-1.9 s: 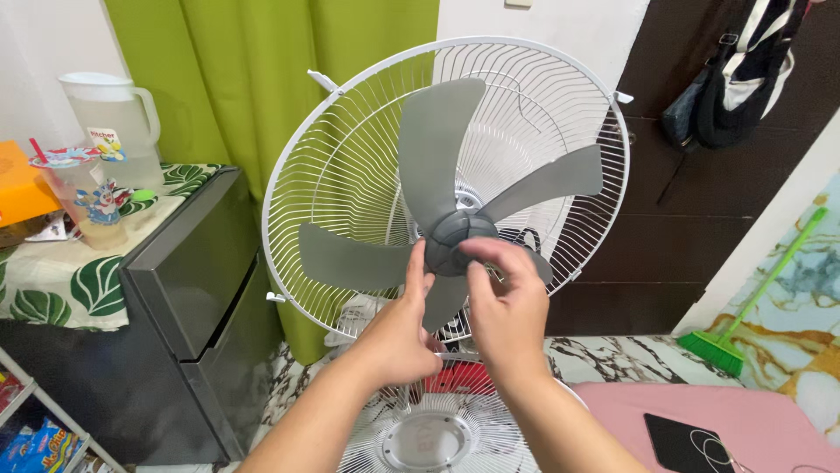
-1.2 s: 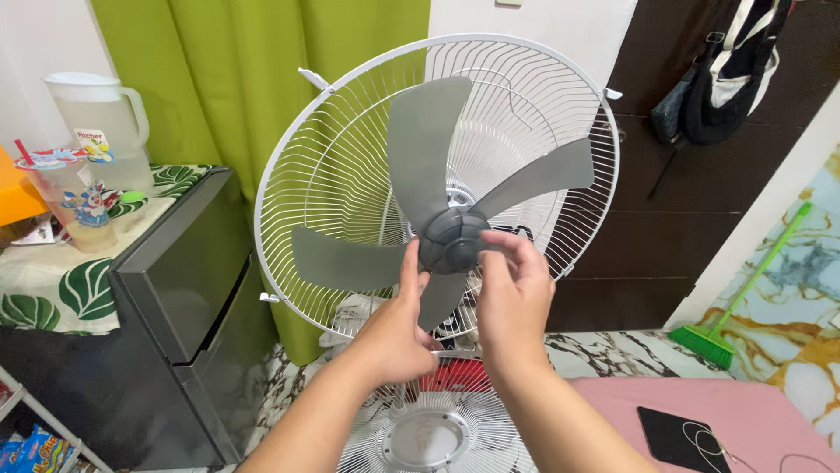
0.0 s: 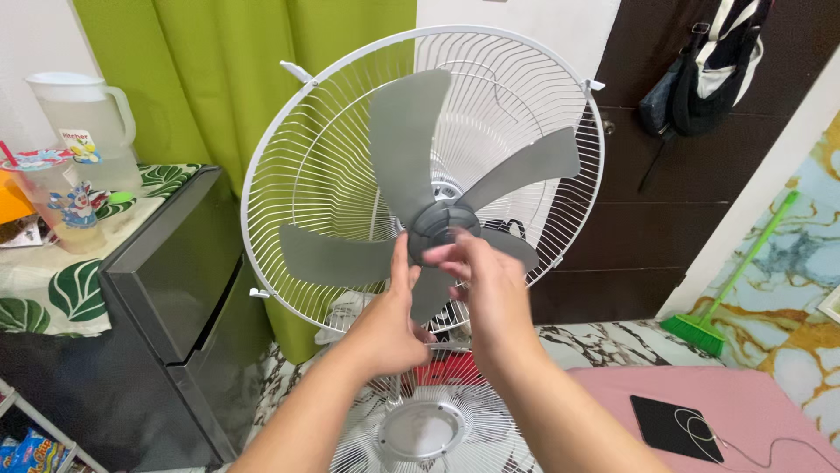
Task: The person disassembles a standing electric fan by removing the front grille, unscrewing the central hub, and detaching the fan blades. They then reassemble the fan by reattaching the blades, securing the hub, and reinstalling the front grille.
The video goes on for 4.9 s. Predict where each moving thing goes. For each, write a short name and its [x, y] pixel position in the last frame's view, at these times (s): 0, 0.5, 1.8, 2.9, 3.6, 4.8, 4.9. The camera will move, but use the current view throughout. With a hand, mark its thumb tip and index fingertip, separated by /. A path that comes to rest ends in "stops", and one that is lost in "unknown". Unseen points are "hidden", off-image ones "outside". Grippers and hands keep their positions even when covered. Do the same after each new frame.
white KTS front grille: [421, 430] [419, 431] [419, 431] [433, 431] [438, 390] [425, 404] [421, 407]
left hand: [421, 352]/[394, 236] [423, 355]/[395, 233] [420, 355]/[396, 233] [424, 351]/[413, 260] [427, 328]/[382, 221] [426, 320]/[430, 189] [424, 321]/[432, 193]
right hand: [468, 242]/[437, 256] [480, 239]/[471, 239] [450, 243]/[457, 261] [442, 244]/[460, 248] [451, 230]/[457, 247] [443, 241]/[463, 254] [442, 247]/[466, 251]

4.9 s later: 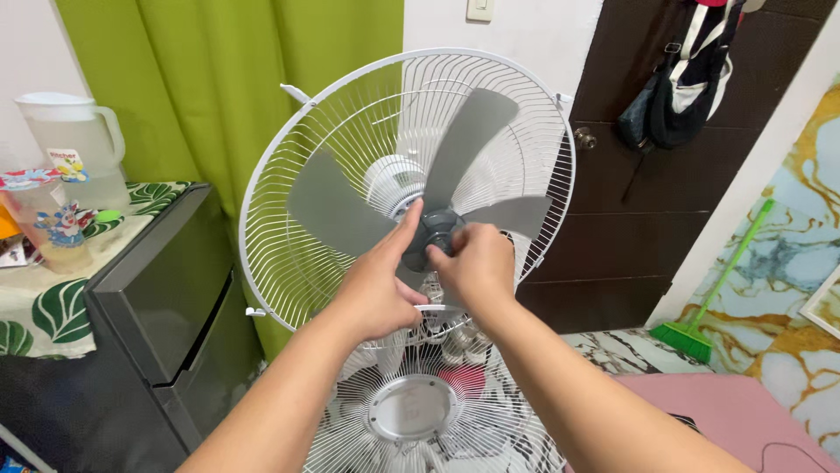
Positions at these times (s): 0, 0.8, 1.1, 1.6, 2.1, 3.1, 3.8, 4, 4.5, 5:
white KTS front grille: [411, 407] [413, 421] [437, 401] [406, 416] [409, 395] [390, 390] [386, 395] [390, 395] outside outside
left hand: [413, 323]/[419, 199] [404, 337]/[397, 223] [416, 317]/[388, 202] [407, 311]/[396, 205] [409, 304]/[400, 202] [398, 310]/[396, 205] [371, 308]/[344, 190] [382, 313]/[390, 240] outside outside
right hand: [430, 252]/[454, 255] [433, 240]/[434, 261] [434, 237]/[436, 265] [424, 253]/[442, 280] [434, 238]/[436, 265] [431, 240]/[429, 269] [468, 251]/[450, 298] [470, 350]/[447, 333] [485, 423]/[478, 406] [548, 389]/[541, 394]

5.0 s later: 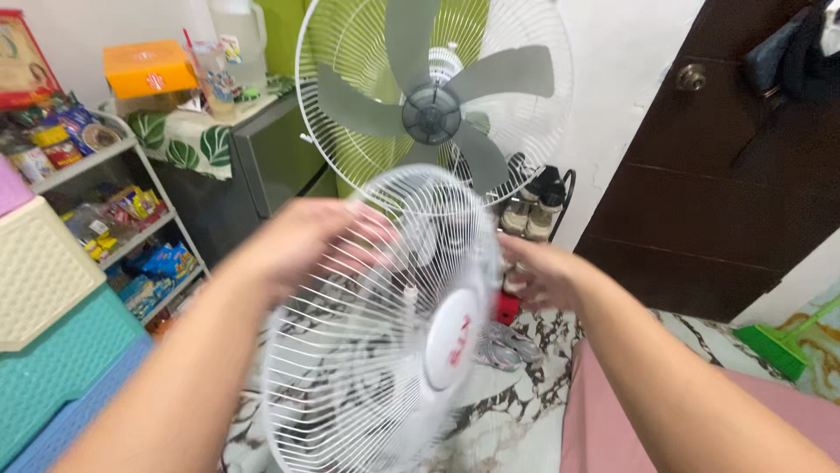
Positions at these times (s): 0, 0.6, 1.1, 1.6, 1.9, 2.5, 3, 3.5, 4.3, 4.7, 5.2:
white KTS front grille: [407, 328] [417, 222] [432, 150] [449, 133] [449, 135] [451, 136] [444, 127] [442, 126] [444, 128] [437, 124] [437, 124]
left hand: [359, 209]/[384, 227] [246, 232]/[285, 249] [333, 212]/[376, 220] [375, 205]/[424, 216] [381, 205]/[422, 209] [385, 210]/[415, 214] [314, 125]/[329, 127] [349, 120]/[323, 125] [360, 121]/[334, 121] [373, 74]/[305, 41] [422, 46]/outside
right hand: [500, 232]/[507, 256] [569, 140]/[564, 160] outside outside outside outside outside outside outside outside outside

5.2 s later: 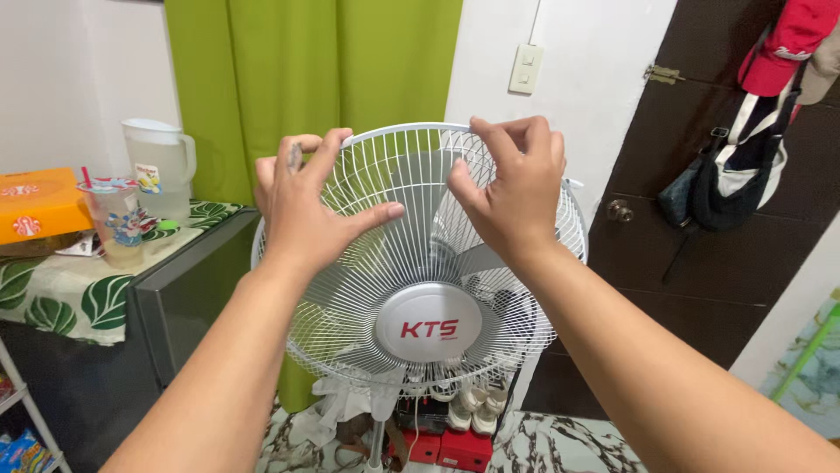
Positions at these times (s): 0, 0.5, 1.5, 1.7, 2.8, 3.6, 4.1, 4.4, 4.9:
white KTS front grille: [428, 313] [430, 308] [425, 315] [426, 312] [426, 299] [439, 288] [436, 281] [431, 288] [427, 293]
left hand: [402, 220]/[351, 139] [432, 235]/[373, 113] [442, 222]/[370, 135] [350, 238]/[278, 200] [344, 206]/[269, 195] [316, 261]/[257, 301] [315, 253]/[261, 297] [306, 259]/[261, 294] [302, 266]/[252, 303]
right hand: [465, 166]/[477, 127] [457, 172]/[480, 125] [530, 217]/[554, 186] [534, 214]/[559, 191] [598, 223]/[582, 228] [572, 301]/[538, 314] [556, 301]/[521, 328] [539, 322]/[505, 348] [537, 315]/[521, 314]

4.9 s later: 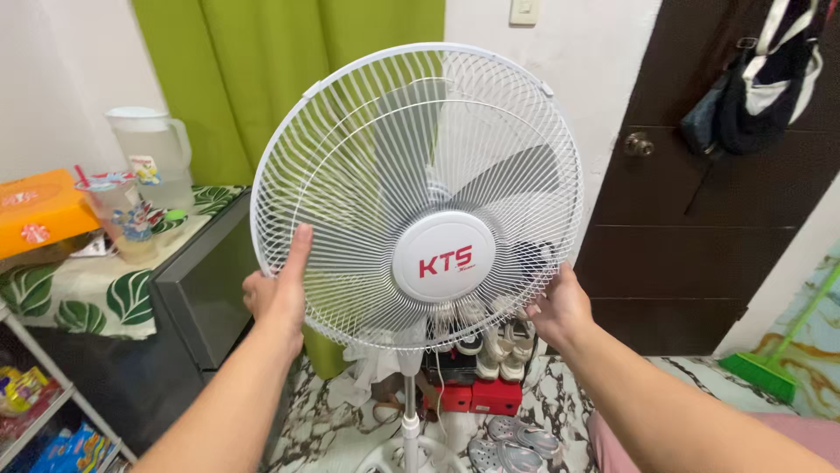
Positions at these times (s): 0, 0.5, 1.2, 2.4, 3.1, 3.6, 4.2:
white KTS front grille: [444, 250] [437, 271] [482, 279] [466, 278] [439, 306] [479, 429] [479, 429]
white standing fan: [423, 223] [431, 234] [497, 241] [465, 253] [429, 284] [476, 424] [476, 424]
left hand: [310, 234]/[268, 275] [297, 242]/[278, 254] [281, 267]/[277, 284] [297, 248]/[294, 277] [292, 262]/[260, 270] [238, 303]/[259, 366] [292, 293]/[318, 430]
right hand: [561, 262]/[544, 263] [571, 281]/[538, 306] [565, 263]/[540, 266] [572, 229]/[540, 250] [607, 225]/[600, 252] [638, 227]/[612, 310] [722, 243]/[704, 386]

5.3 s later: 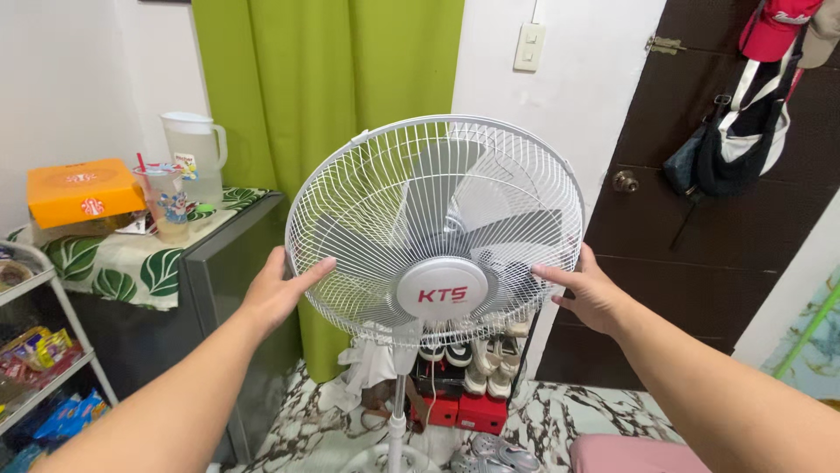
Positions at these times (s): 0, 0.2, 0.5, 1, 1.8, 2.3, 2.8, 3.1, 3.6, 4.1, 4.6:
white KTS front grille: [441, 282] [446, 274] [453, 245] [502, 248] [665, 265] [694, 293] [668, 287] [600, 263] [548, 273] [452, 275] [441, 273]
white standing fan: [432, 256] [432, 247] [434, 239] [438, 242] [563, 277] [579, 302] [562, 302] [528, 271] [492, 267] [441, 269] [430, 288]
left hand: [329, 265]/[301, 254] [336, 252]/[296, 258] [343, 222]/[295, 245] [434, 248]/[337, 253] [644, 337]/[586, 324] [431, 244]/[458, 259] [505, 246]/[501, 245] [591, 355]/[528, 232] [459, 280]/[433, 196] [340, 246]/[346, 173] [326, 247]/[317, 169]
right hand: [539, 272]/[565, 240] [540, 250]/[569, 232] [543, 218]/[570, 215] [553, 214]/[556, 234] [660, 226]/[686, 228] [742, 271]/[741, 265] [675, 241]/[732, 233] [599, 201]/[623, 188] [578, 202]/[570, 207] [557, 232]/[583, 220] [543, 235]/[580, 221]

